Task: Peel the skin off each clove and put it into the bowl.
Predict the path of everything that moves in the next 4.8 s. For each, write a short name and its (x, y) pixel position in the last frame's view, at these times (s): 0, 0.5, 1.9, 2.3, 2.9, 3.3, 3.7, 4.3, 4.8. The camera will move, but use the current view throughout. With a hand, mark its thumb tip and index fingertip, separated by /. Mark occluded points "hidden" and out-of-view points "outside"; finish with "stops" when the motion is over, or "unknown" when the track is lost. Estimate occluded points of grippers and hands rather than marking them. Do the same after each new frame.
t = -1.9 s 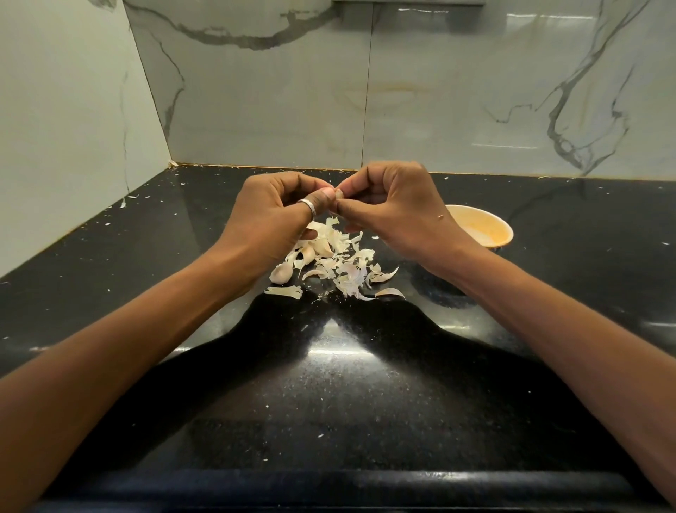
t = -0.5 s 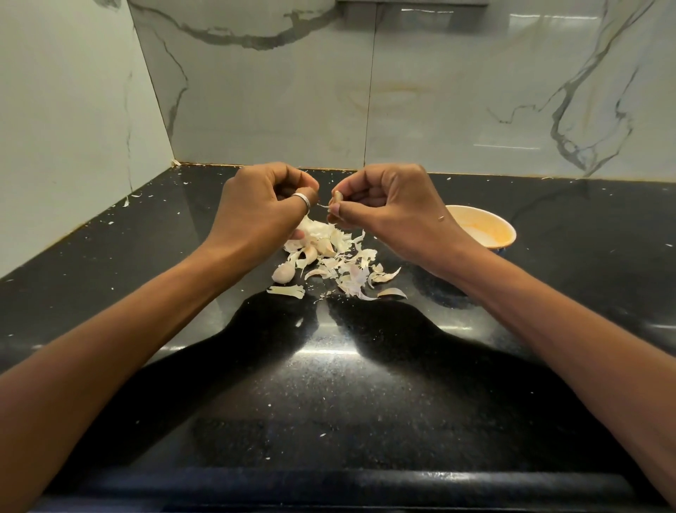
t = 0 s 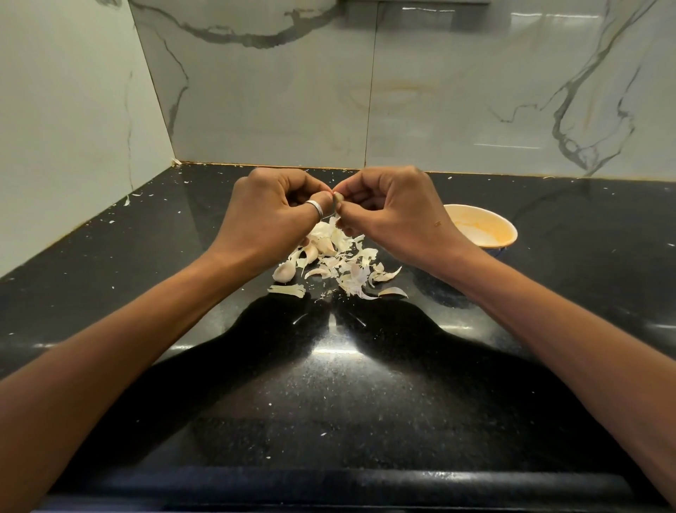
small garlic clove: (337, 200) (333, 206) (331, 202) (336, 197) (349, 183) (337, 201) (334, 204) (334, 200) (345, 194)
left hand: (330, 193)/(333, 194) (325, 202)/(331, 206) (321, 199)/(330, 199) (321, 193)/(328, 198) (309, 180)/(311, 204) (335, 193)/(334, 197) (331, 198)/(334, 200) (316, 194)/(324, 195) (315, 192)/(322, 195)
right hand: (333, 204)/(336, 200) (338, 213)/(324, 210) (325, 212)/(327, 201) (333, 210)/(334, 198) (349, 195)/(346, 187) (340, 205)/(331, 201) (338, 206)/(326, 197) (340, 207)/(328, 190) (346, 200)/(343, 191)

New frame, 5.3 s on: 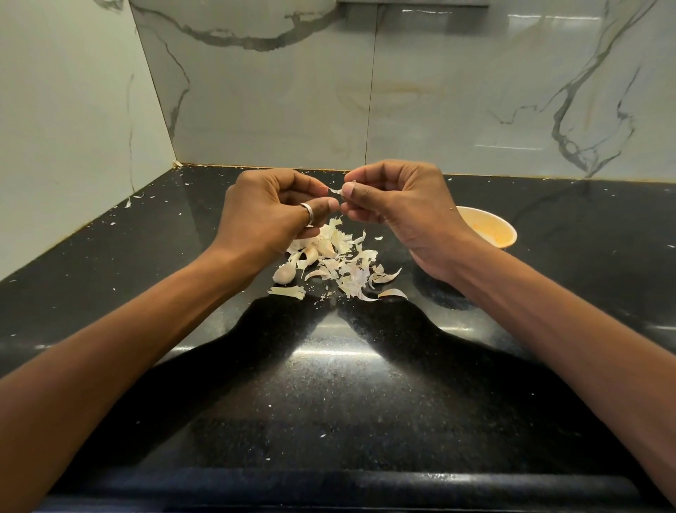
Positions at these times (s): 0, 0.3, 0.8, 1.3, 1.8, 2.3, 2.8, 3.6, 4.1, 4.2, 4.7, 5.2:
small garlic clove: (345, 190) (334, 191) (329, 196) (331, 204) (332, 206) (334, 206) (334, 205) (334, 207) (335, 207) (335, 207) (339, 203) (340, 204)
left hand: (333, 200)/(326, 191) (330, 188)/(335, 182) (328, 193)/(333, 194) (327, 201)/(333, 201) (329, 206)/(333, 204) (332, 204)/(339, 209) (332, 199)/(339, 202) (335, 203)/(335, 205) (336, 202)/(338, 205) (336, 202)/(339, 206) (340, 205)/(343, 204) (341, 214)/(348, 210)
right hand: (348, 194)/(348, 186) (341, 197)/(338, 196) (341, 202)/(337, 205) (342, 209)/(338, 219) (340, 212)/(347, 227) (340, 203)/(342, 215) (347, 203)/(344, 210) (346, 214)/(341, 229) (345, 211)/(340, 225) (343, 211)/(339, 226) (343, 201)/(348, 216) (354, 189)/(358, 202)

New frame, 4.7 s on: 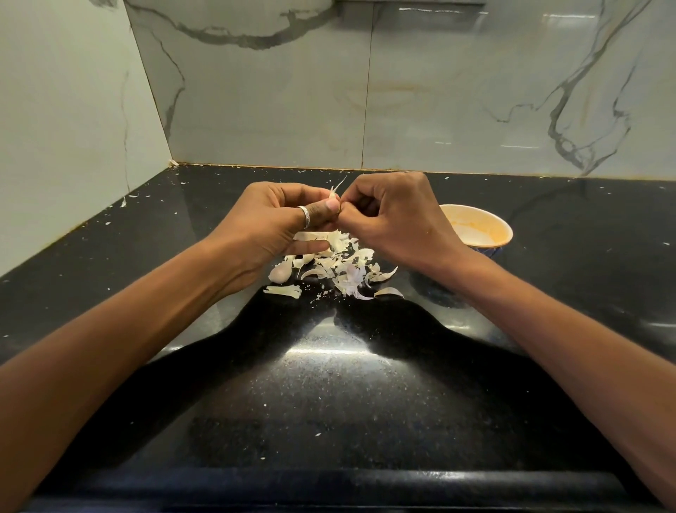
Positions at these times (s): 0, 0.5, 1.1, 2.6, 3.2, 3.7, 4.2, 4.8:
small garlic clove: (335, 202) (336, 203) (328, 203) (325, 197) (324, 190) (325, 190) (326, 191) (331, 206)
left hand: (335, 204)/(339, 203) (336, 212)/(343, 209) (327, 207)/(337, 203) (325, 197)/(328, 191) (325, 192)/(325, 183) (324, 192)/(325, 184) (321, 192)/(324, 186) (326, 200)/(329, 200)
right hand: (339, 199)/(343, 215) (350, 188)/(354, 201) (348, 198)/(351, 206) (348, 196)/(345, 204) (358, 194)/(342, 199) (327, 199)/(347, 218) (340, 180)/(346, 201) (335, 203)/(339, 204)

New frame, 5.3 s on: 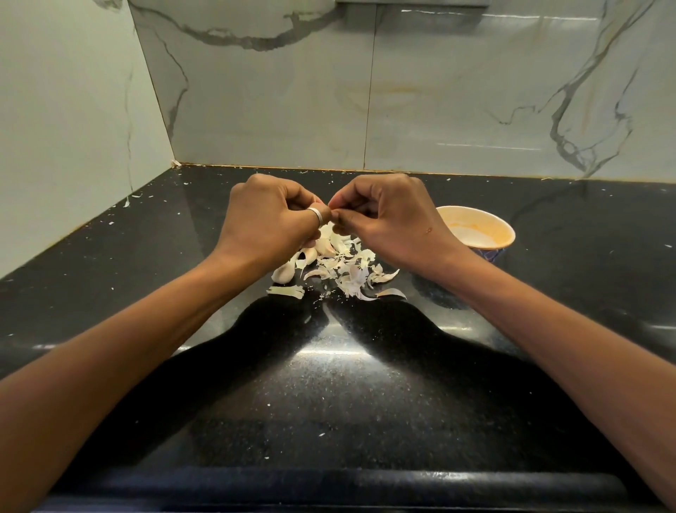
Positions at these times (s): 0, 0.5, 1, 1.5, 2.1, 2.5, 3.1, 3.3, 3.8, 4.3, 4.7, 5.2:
small garlic clove: (328, 213) (328, 202) (331, 201) (335, 200) (352, 185) (351, 185) (347, 186) (346, 188) (337, 196) (337, 192) (341, 192) (336, 196)
left hand: (322, 208)/(325, 213) (318, 201)/(323, 207) (323, 204)/(331, 206) (322, 202)/(332, 208) (316, 199)/(324, 207) (310, 193)/(321, 209) (338, 193)/(328, 206) (332, 200)/(329, 198) (336, 203)/(334, 187) (342, 202)/(332, 185) (343, 194)/(336, 189) (337, 193)/(332, 197)
right hand: (336, 217)/(333, 213) (337, 206)/(332, 198) (344, 211)/(334, 200) (344, 202)/(335, 204) (359, 179)/(346, 186) (361, 180)/(346, 185) (356, 181)/(346, 185) (355, 185)/(346, 189) (347, 207)/(342, 188) (343, 205)/(344, 185) (344, 201)/(345, 177) (336, 207)/(336, 184)

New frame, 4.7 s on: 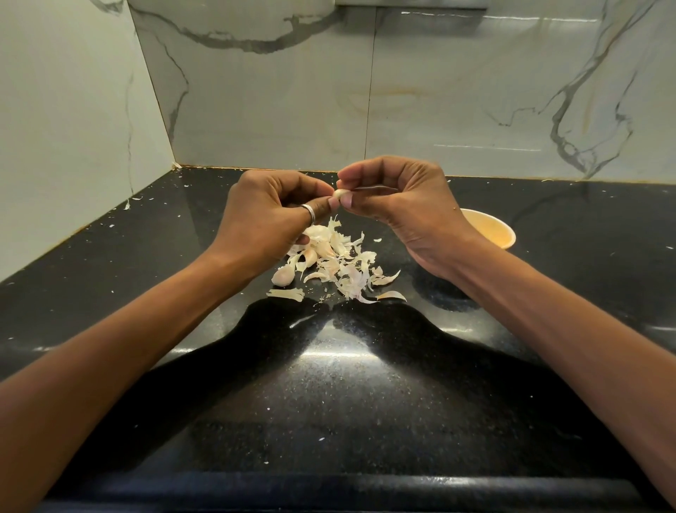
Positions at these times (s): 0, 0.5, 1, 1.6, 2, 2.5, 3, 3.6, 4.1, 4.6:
small garlic clove: (341, 195) (336, 198) (333, 199) (334, 200) (334, 209) (338, 196) (348, 190) (353, 184) (446, 200) hidden
left hand: (343, 197)/(336, 191) (337, 196)/(332, 200) (336, 197)/(333, 203) (331, 196)/(329, 195) (330, 201)/(328, 204) (319, 194)/(325, 200) (324, 179)/(316, 203) (340, 192)/(317, 199) (320, 206)/(300, 213) (311, 210)/(312, 214)
right hand: (344, 204)/(345, 179) (336, 209)/(336, 187) (337, 210)/(334, 188) (338, 212)/(337, 193) (336, 216)/(332, 203) (346, 208)/(339, 192) (354, 197)/(340, 179) (359, 194)/(352, 179) (450, 198)/(435, 201) (468, 211)/(440, 222)

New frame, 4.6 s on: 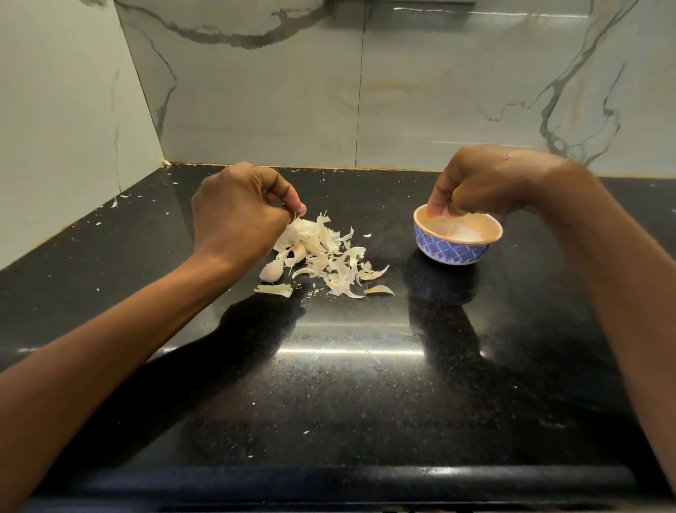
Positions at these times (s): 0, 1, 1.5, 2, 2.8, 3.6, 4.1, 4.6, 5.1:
pinkish garlic clove: (298, 251) hidden hidden (300, 254) (314, 226) (323, 192) (326, 191) (325, 196) (323, 202)
left hand: (299, 206)/(298, 209) (284, 199)/(297, 192) (270, 196)/(293, 190) (270, 199)/(292, 192) (316, 198)/(324, 197) (326, 196)/(328, 179) (321, 196)/(330, 201) (323, 209)/(335, 207) (327, 211)/(331, 213)
right hand: (456, 205)/(428, 216) (309, 264)/(297, 264) (308, 249)/(285, 245) (320, 256)/(289, 247) (316, 229)/(325, 237) (332, 187)/(323, 196) (339, 201)/(325, 183) (333, 198)/(321, 184) (332, 199)/(317, 196)

